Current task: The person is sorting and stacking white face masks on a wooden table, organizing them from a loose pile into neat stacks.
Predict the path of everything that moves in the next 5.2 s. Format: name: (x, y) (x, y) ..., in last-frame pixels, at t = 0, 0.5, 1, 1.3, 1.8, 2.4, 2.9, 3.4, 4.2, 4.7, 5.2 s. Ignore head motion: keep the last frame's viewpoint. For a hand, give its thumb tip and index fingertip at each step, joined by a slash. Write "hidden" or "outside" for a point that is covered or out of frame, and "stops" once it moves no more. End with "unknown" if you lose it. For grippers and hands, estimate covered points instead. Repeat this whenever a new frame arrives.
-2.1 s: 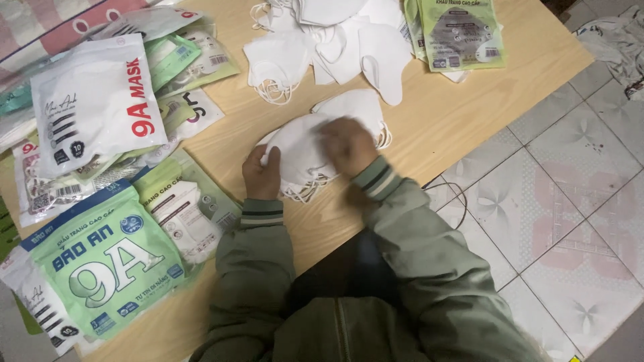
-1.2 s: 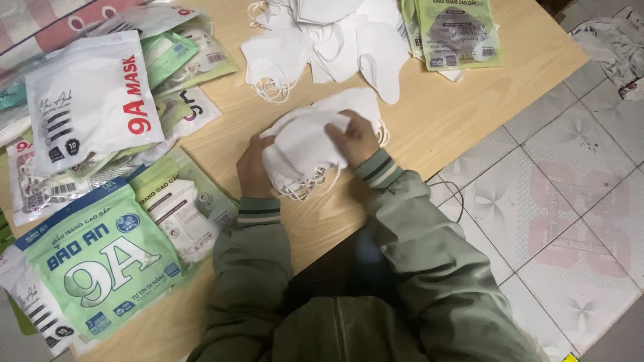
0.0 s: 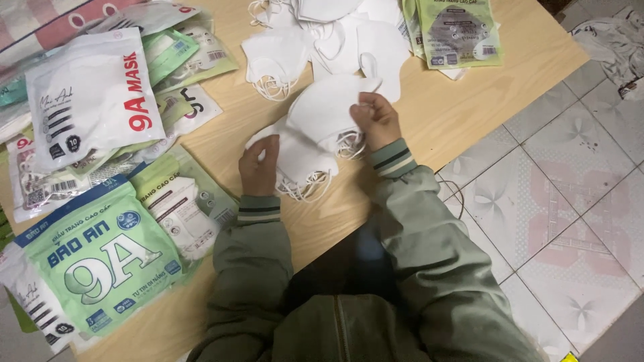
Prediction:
stack of white face masks: (299, 159) (299, 157) (304, 165) (304, 167) (302, 156) (303, 154) (301, 149) (297, 153) (304, 147) (304, 148) (305, 153)
white face mask: (327, 107) (308, 128) (300, 124) (305, 123) (304, 136) (307, 136) (301, 139) hidden hidden hidden hidden
white face mask: hidden hidden hidden hidden hidden hidden (347, 111) (312, 126) (304, 141) hidden hidden
white face mask: hidden hidden hidden hidden hidden hidden hidden hidden (350, 108) (354, 90) (308, 128)
left hand: (275, 141)/(277, 137) (276, 143)/(274, 144) (272, 141)/(275, 135) (271, 141)/(276, 141) (267, 151)/(264, 151) (276, 144)/(264, 136) (277, 150)/(278, 137) (282, 138)/(284, 133) (278, 146)/(271, 145) (281, 143)/(284, 136) (273, 147)/(279, 139)
right hand: (353, 106)/(358, 97) (335, 119)/(338, 115) (315, 138)/(332, 108) (339, 118)/(337, 116) (330, 126)/(331, 121) (334, 117)/(333, 114) (346, 137)/(356, 115) (317, 137)/(312, 121) (367, 109)/(376, 94) (390, 85)/(396, 74) (339, 107)/(342, 101)

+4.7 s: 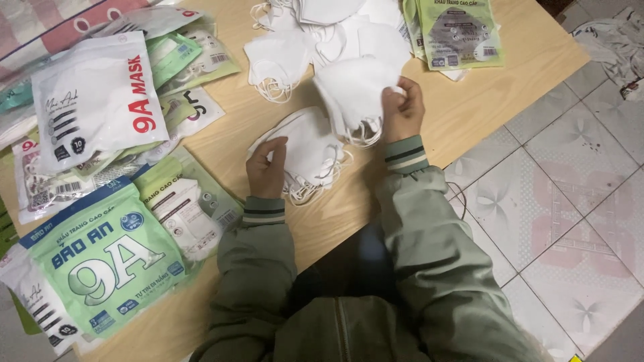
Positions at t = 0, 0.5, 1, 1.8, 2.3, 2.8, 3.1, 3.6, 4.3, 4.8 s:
stack of white face masks: (305, 151) (306, 156) (305, 151) (301, 144) (291, 140) (237, 127) (247, 126) (246, 131) (251, 126) (278, 132)
stack of white face masks: hidden hidden hidden hidden hidden (310, 130) (349, 96) (332, 98) (332, 98) hidden
bunch of white face masks: (278, 60) (278, 60) (278, 60) (278, 60) (278, 60) (278, 60) (278, 60) (274, 59) (312, 76) (347, 103)
white face mask: (354, 93) (309, 131) (304, 139) (298, 136) hidden hidden hidden hidden hidden hidden
white face mask: hidden hidden (362, 106) (356, 100) (290, 130) hidden hidden hidden hidden hidden
left hand: (283, 146)/(285, 138) (275, 150)/(280, 142) (288, 156)/(267, 135) (271, 144)/(265, 135) (280, 142)/(248, 126) (225, 139)/(223, 132) (226, 140)/(222, 130) (228, 145)/(182, 139) (233, 140)/(232, 128) (266, 139)/(264, 126)
right hand: (390, 87)/(396, 77) (340, 109)/(342, 103) (329, 124)/(327, 122) (363, 117)/(362, 115) (302, 156)/(298, 150) (296, 171)/(287, 151) (345, 130)/(339, 112) (284, 64)/(296, 45) (330, 61)/(334, 38) (372, 79)/(373, 72)

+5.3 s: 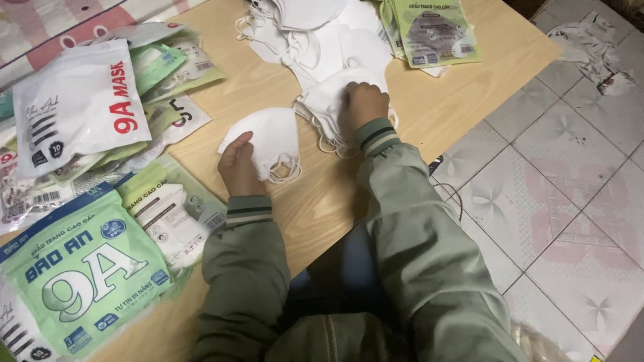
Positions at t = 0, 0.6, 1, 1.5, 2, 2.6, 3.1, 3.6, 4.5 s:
stack of white face masks: (264, 141) (249, 141) (264, 147) (264, 154) (259, 146) (266, 149) (268, 151) (272, 150) (297, 179)
left hand: (249, 144)/(249, 134) (232, 141)/(228, 140) (244, 153)/(221, 125) (244, 134)/(258, 140) (236, 146)/(238, 147) (247, 150)/(251, 140) (251, 148)/(254, 139) (257, 142)/(256, 139) (274, 133)/(289, 139)
right hand: (348, 103)/(347, 100) (283, 121)/(282, 111) (324, 125)/(316, 118) (275, 130)/(274, 130) (318, 126)/(307, 109) (317, 118)/(321, 111) (324, 122)/(335, 108) (327, 119)/(319, 111) (264, 151)/(261, 136)

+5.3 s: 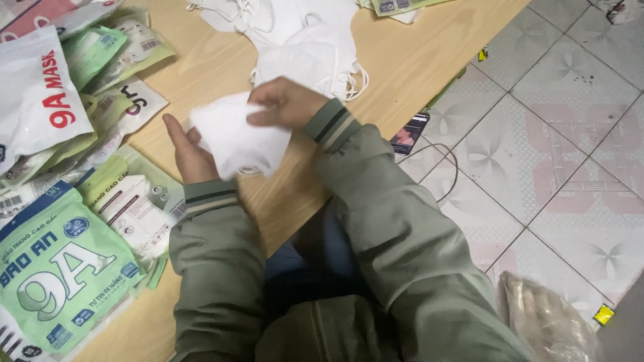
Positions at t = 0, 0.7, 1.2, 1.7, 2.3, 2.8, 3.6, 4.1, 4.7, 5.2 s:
stack of white face masks: (240, 151) (247, 133) (250, 138) (244, 128) (244, 124) (246, 130) (243, 129) (248, 130) (248, 141) (236, 137)
white face mask: hidden (285, 72) (257, 75) (241, 119) hidden hidden hidden hidden hidden hidden
white face mask: hidden hidden hidden hidden (298, 62) (276, 61) (243, 122) hidden hidden hidden
white face mask: hidden hidden hidden hidden hidden hidden (299, 60) (297, 53) (234, 102) (232, 116)
left hand: (167, 116)/(201, 129) (231, 128)/(185, 98) (218, 116)/(230, 120) (216, 120)/(211, 117) (218, 123)/(208, 108) (206, 120)/(213, 115) (216, 132)/(191, 111) (218, 131)/(217, 119) (201, 119)/(213, 111) (194, 129)/(198, 122)
right hand: (245, 118)/(253, 122) (302, 80)/(319, 59) (287, 53)/(291, 51) (286, 61)/(286, 66) (311, 69)/(323, 54) (285, 50)/(292, 42) (312, 67)/(341, 38) (320, 38)/(321, 31) (249, 77)/(254, 67) (257, 86)/(259, 75)

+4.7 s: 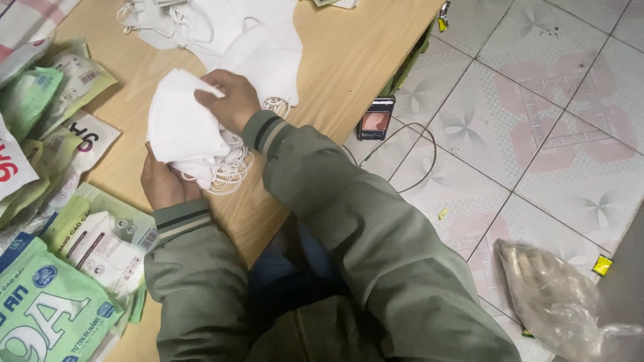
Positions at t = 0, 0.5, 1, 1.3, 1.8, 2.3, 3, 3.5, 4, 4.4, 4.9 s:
stack of white face masks: (206, 156) (196, 152) (200, 159) (200, 151) (200, 152) (197, 145) (196, 142) (195, 148) (199, 144) (201, 143) (193, 160)
white face mask: (183, 119) (186, 132) (177, 120) (186, 130) (179, 133) (190, 139) hidden hidden hidden hidden hidden
white face mask: hidden hidden hidden hidden hidden (243, 66) (242, 65) (188, 138) (196, 138) hidden hidden
left hand: (150, 143)/(164, 132) (148, 153)/(152, 145) (118, 149)/(157, 134) (155, 150)/(158, 141) (153, 141)/(160, 130) (166, 149)/(163, 143) (159, 147)/(146, 136) (152, 146)/(146, 137) (175, 148)/(139, 136) (178, 149)/(172, 135) (133, 147)/(174, 143)
right hand: (194, 90)/(199, 79) (205, 97)/(206, 86) (199, 93)/(206, 91) (206, 97)/(214, 95) (192, 108)/(195, 106) (257, 72)/(276, 33) (263, 47)/(258, 43) (193, 107)/(189, 102) (250, 91)/(245, 78) (268, 90)/(255, 86) (189, 139)/(187, 138)

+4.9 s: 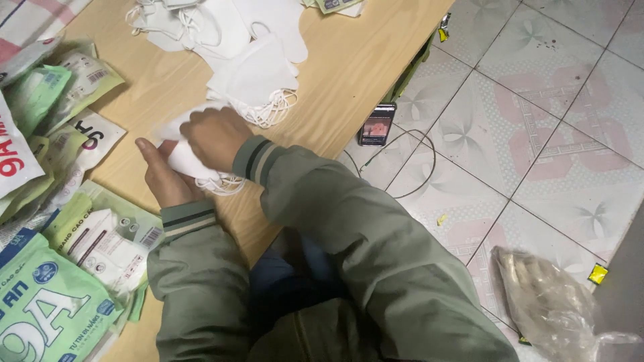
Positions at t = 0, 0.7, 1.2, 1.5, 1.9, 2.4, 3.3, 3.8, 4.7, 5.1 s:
stack of white face masks: (196, 161) (209, 143) (208, 144) (200, 152) (209, 141) (199, 146) (205, 138) (194, 142) (204, 137) (194, 137)
left hand: (139, 147)/(179, 144) (179, 153)/(168, 135) (168, 140)/(175, 136) (159, 135)/(177, 134) (189, 152)/(174, 133) (163, 135)/(179, 137) (181, 149)/(177, 136) (162, 138)/(180, 139) (171, 144)/(172, 136) (171, 144)/(178, 144)
right hand: (193, 140)/(190, 139) (262, 98)/(254, 87) (229, 86)/(240, 104) (192, 147)/(190, 146) (263, 97)/(259, 82) (217, 107)/(213, 105) (249, 82)/(249, 80) (195, 147)/(193, 146) (233, 77)/(233, 73) (188, 149)/(190, 145)

